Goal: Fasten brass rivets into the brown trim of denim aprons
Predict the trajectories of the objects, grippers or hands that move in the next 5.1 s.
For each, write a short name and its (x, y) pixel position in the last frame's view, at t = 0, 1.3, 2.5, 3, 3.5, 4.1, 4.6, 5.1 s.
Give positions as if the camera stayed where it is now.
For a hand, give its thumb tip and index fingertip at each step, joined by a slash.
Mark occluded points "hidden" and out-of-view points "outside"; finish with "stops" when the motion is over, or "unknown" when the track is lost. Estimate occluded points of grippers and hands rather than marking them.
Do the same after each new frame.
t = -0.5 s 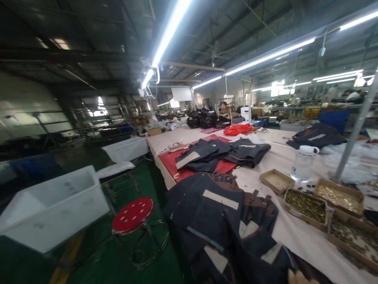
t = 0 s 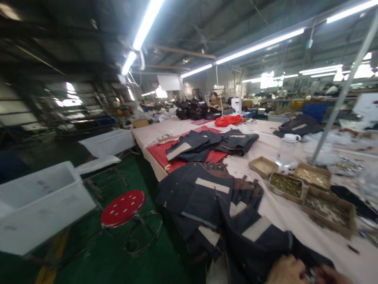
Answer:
dark denim apron with brown trim: hidden (261, 231) (261, 237) (263, 238) (261, 237) (254, 232) (256, 226) (256, 225)
right hand: (280, 228)/(278, 223) outside (325, 273)/(320, 269) (323, 268)/(319, 267) (320, 267)/(320, 266) (324, 279)/(319, 265) outside outside

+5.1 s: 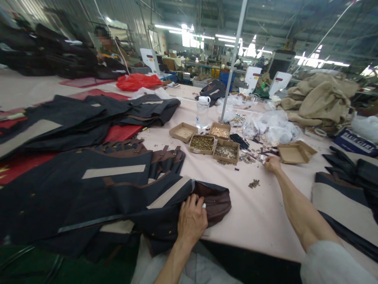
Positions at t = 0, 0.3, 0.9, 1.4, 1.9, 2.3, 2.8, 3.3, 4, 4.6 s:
dark denim apron with brown trim: (171, 207) (171, 207) (171, 209) (175, 213) (173, 214) (172, 216) (173, 216) stops
small metal fastener: hidden hidden (251, 160) (212, 210) (208, 214) stops
left hand: (202, 208)/(205, 199) (202, 208)/(205, 199) (201, 211)/(204, 202) (207, 215)/(209, 213) (205, 215)/(206, 215) (205, 220)/(206, 215) (204, 218)/(207, 220) (201, 215)/(204, 215) (196, 216)/(200, 213) (200, 212)/(203, 214)
right hand: (267, 164)/(266, 164) (256, 164)/(255, 162) (252, 165)/(251, 163) (216, 215)/(218, 208) (210, 220)/(211, 212) (208, 223)/(208, 210) (207, 212)/(209, 210) (210, 212)/(211, 207) (213, 212)/(210, 208) (212, 214)/(210, 214)

